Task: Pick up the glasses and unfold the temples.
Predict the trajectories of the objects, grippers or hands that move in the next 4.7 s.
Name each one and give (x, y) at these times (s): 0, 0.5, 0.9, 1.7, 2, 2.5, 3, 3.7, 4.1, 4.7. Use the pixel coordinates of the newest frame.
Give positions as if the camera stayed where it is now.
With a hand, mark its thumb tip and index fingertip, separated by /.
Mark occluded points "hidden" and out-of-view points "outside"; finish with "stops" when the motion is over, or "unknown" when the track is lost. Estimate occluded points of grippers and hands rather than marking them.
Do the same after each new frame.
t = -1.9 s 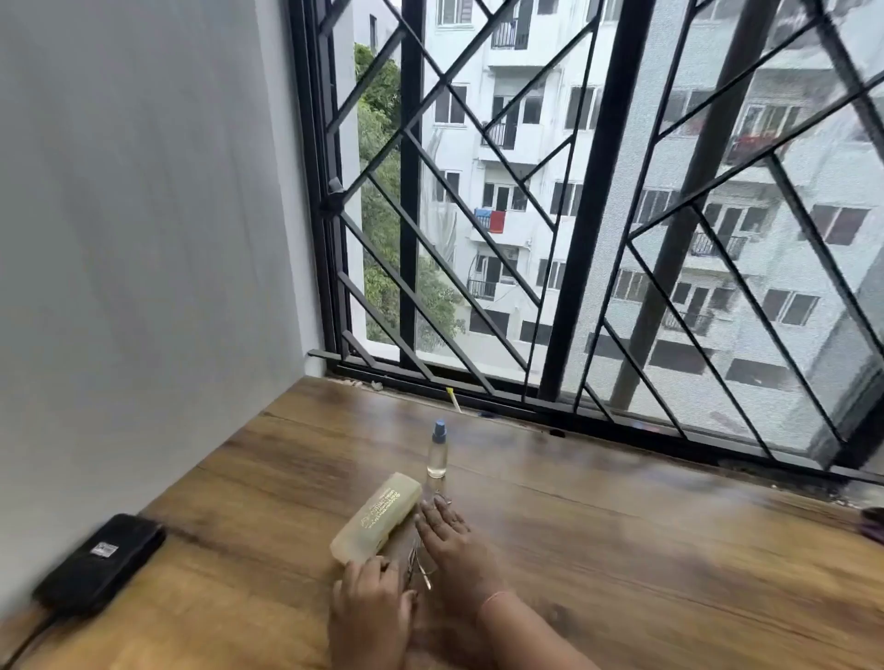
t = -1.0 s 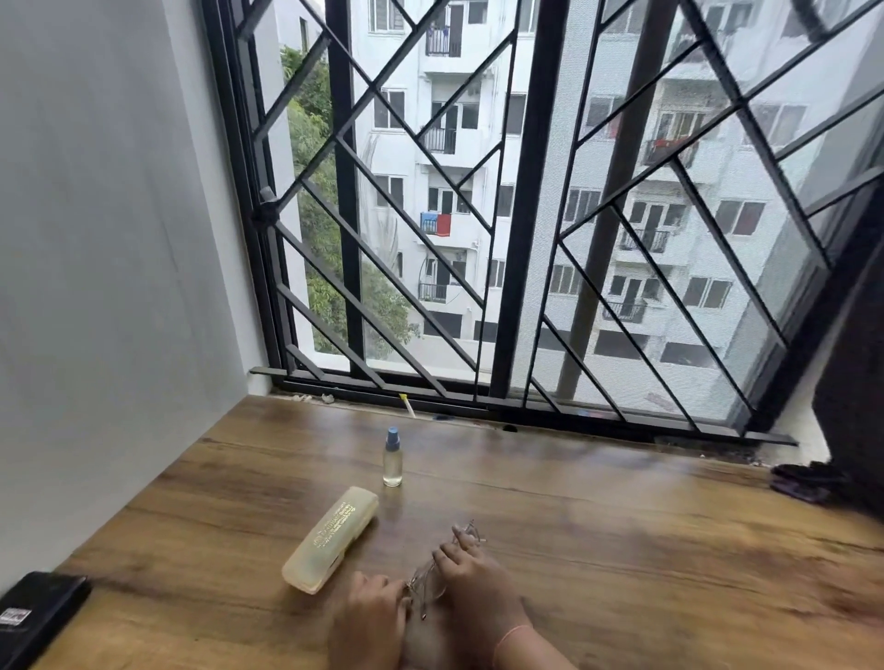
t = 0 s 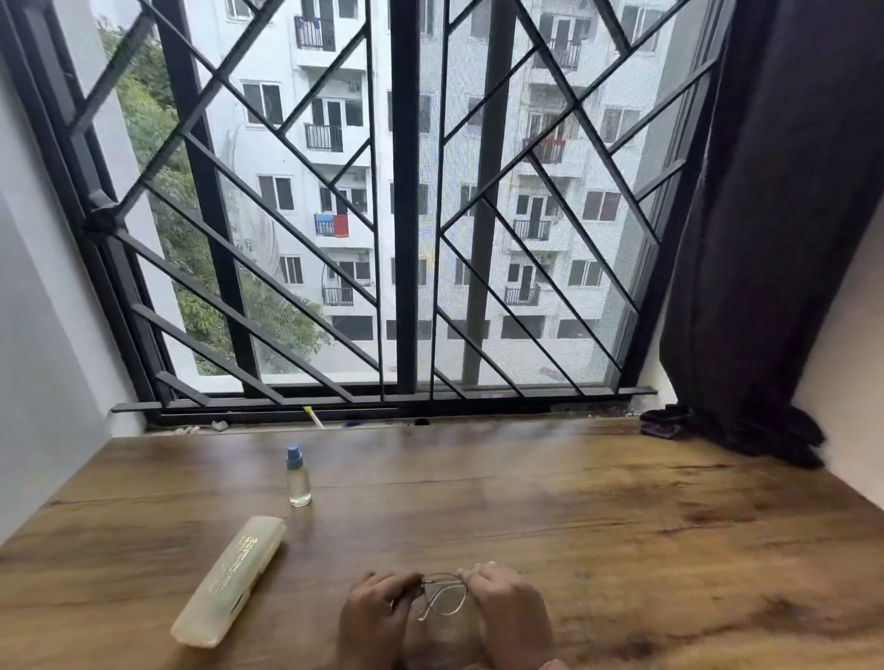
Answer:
clear-framed eyeglasses: (447, 594) (471, 516) (484, 517) (455, 498) (456, 491) (455, 483) (459, 481) (460, 479) (466, 484) (482, 505)
left hand: (423, 587)/(422, 557) (445, 542)/(443, 512) (445, 527)/(450, 512) (421, 495)/(423, 489) (421, 480)/(423, 474) (402, 458)/(410, 449) (400, 460)/(406, 442) (388, 465)/(397, 449) (391, 468)/(398, 453) (470, 493)/(484, 489)
right hand: (467, 594)/(458, 593) (467, 522)/(480, 507) (474, 528)/(488, 509) (495, 492)/(481, 479) (499, 482)/(482, 476) (509, 477)/(486, 469) (517, 478)/(490, 470) (523, 468)/(516, 453) (514, 466)/(509, 454) (487, 478)/(492, 474)

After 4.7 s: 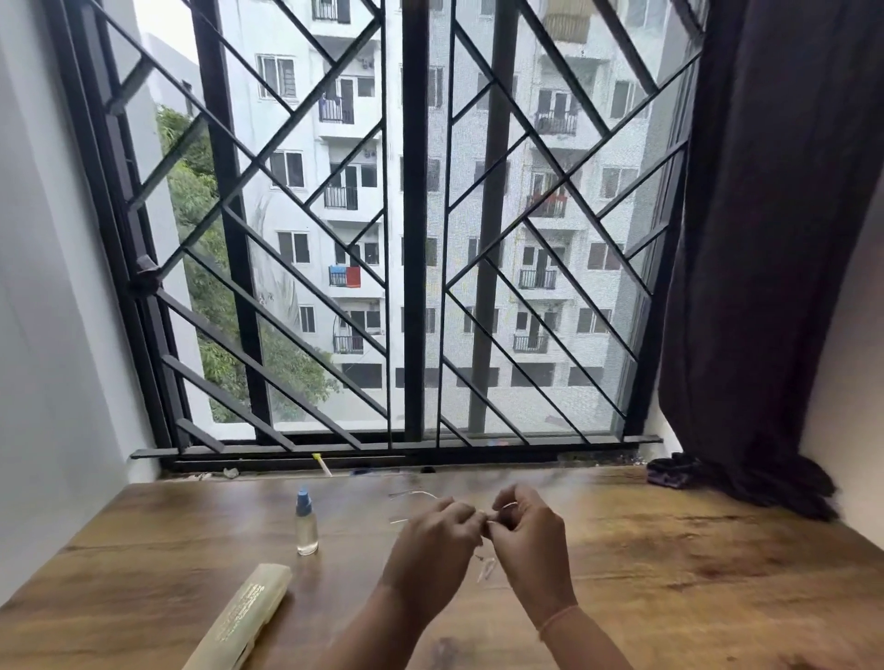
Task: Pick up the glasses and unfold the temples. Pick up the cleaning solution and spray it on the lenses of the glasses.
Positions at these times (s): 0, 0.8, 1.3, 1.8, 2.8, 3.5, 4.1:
clear-framed eyeglasses: (483, 550) (495, 516) (485, 522) (482, 548) (479, 560) (436, 612) hidden
left hand: (472, 538)/(486, 535) (423, 495)/(429, 475) (415, 513)/(418, 491) (428, 538)/(434, 510) (426, 551)/(430, 534) (381, 600)/(382, 591) unknown
right hand: (488, 523)/(492, 518) (553, 542)/(539, 505) (538, 541)/(533, 524) (538, 556)/(530, 541) (528, 575)/(524, 552) (437, 537)/(426, 523) unknown

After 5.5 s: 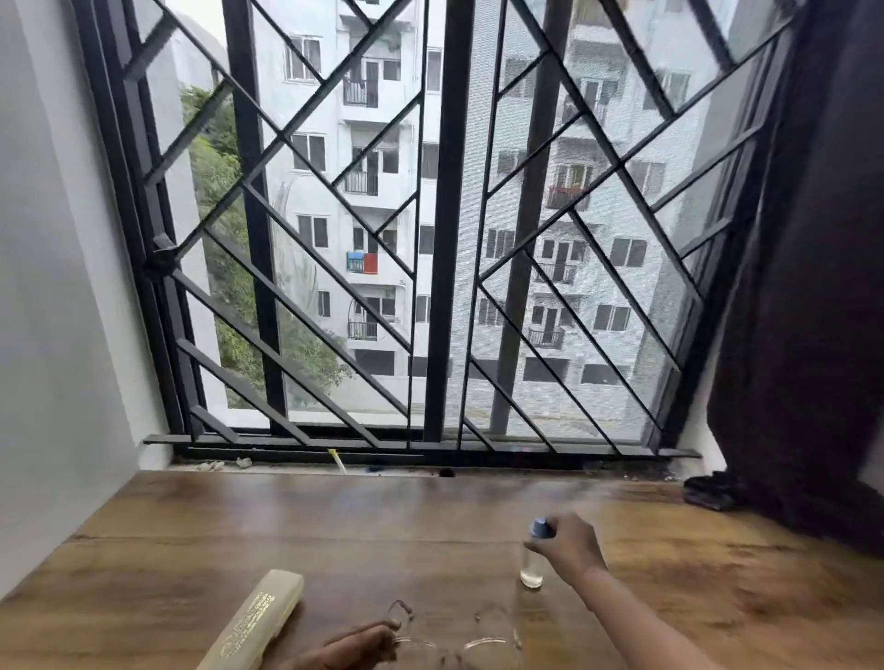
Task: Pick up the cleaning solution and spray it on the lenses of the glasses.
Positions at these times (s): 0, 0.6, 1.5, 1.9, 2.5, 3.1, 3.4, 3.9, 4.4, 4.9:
clear-framed eyeglasses: hidden (475, 630) (479, 599) (479, 597) (476, 561) (490, 512) (494, 512) (484, 514) (485, 521) (488, 524)
small spray bottle with blue top: hidden (614, 648) (596, 650) (633, 645) (527, 612) (486, 571) (496, 567) (572, 552) (554, 568) (560, 569)

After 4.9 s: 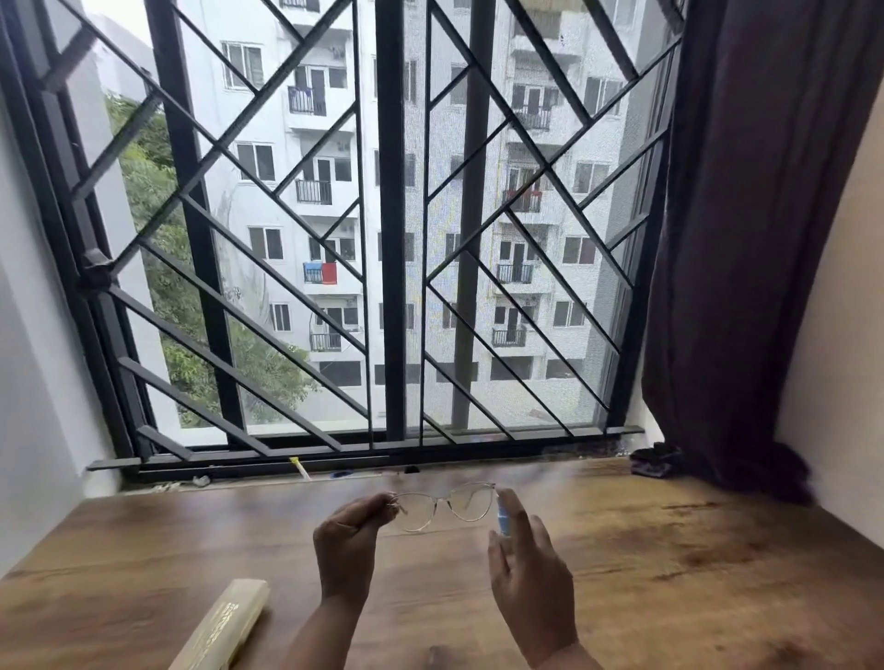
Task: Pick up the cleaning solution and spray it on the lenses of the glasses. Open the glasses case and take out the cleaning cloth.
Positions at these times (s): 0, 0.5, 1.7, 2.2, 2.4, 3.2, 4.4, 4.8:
clear-framed eyeglasses: (442, 506) (451, 518) (467, 561) (470, 648) outside outside outside outside
small spray bottle with blue top: (504, 535) (592, 580) (610, 616) (610, 616) (610, 616) (610, 616) (610, 616) hidden
pale yellow glasses case: (222, 627) (222, 627) (222, 627) (222, 627) (222, 627) (222, 627) (222, 627) (212, 655)
left hand: (394, 517)/(392, 491) (396, 525)/(394, 502) (399, 534)/(401, 514) (403, 572)/(410, 557) (401, 606)/(410, 583) outside/(415, 648) outside/(240, 648) outside
right hand: (487, 548)/(494, 487) (570, 594)/(583, 556) (613, 569)/(621, 552) (505, 545)/(508, 567) (503, 594)/(504, 595) (505, 656)/(507, 630) (383, 582)/(382, 557) (251, 652)/(225, 623)

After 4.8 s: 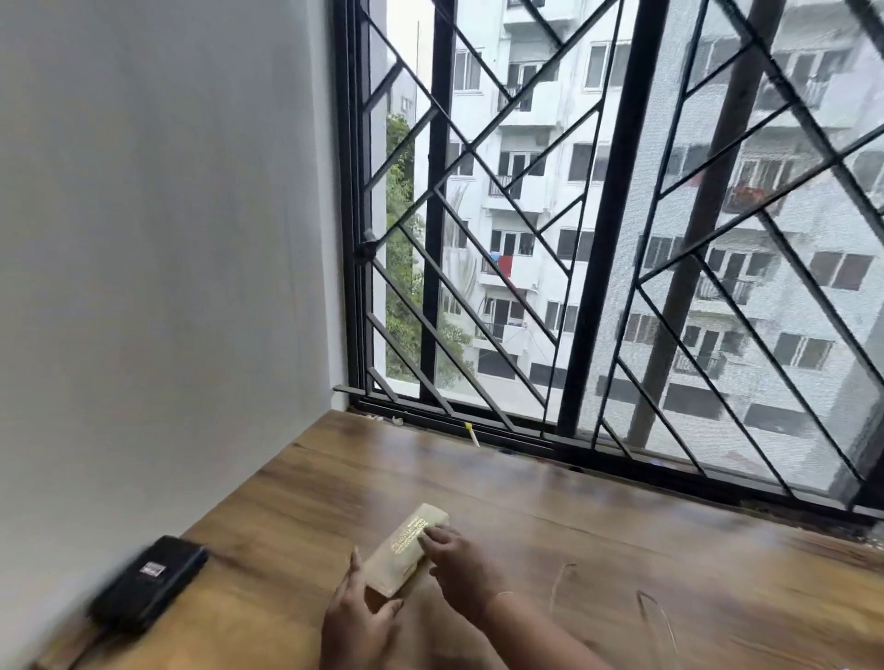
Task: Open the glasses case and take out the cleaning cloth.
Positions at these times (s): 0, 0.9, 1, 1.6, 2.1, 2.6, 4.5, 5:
left hand: (402, 622)/(354, 555) (405, 600)/(347, 542) (409, 596)/(339, 537) (414, 606)/(325, 540) (407, 609)/(330, 531) (403, 606)/(323, 536) unknown
right hand: (436, 561)/(419, 530) (432, 556)/(422, 549) (430, 548)/(410, 529) (416, 532)/(398, 513) (417, 543)/(415, 545) (399, 532)/(409, 516) (433, 557)/(426, 534) (439, 546)/(431, 548)

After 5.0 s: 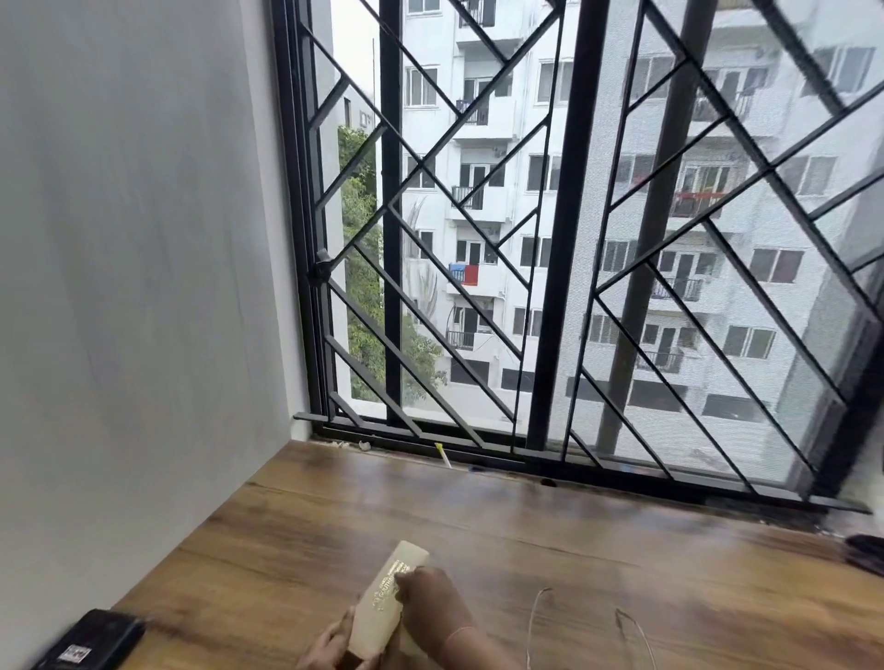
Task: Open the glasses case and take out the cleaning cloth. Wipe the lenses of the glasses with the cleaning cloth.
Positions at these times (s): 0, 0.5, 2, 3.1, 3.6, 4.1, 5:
clear-framed eyeglasses: (587, 638) (587, 638) (587, 638) (587, 638) (587, 638) (587, 638) (641, 609)
pale yellow glasses case: (385, 601) (421, 584) (439, 576) stops
light green cleaning cloth: hidden (580, 593) (638, 584) (652, 568) (682, 570) (747, 647) (748, 647)
right hand: (411, 587)/(403, 589) (593, 572)/(582, 563) (662, 589)/(663, 593) (634, 519)/(646, 574) (687, 552)/(678, 557) (758, 635)/(757, 632) (763, 635)/(750, 629)

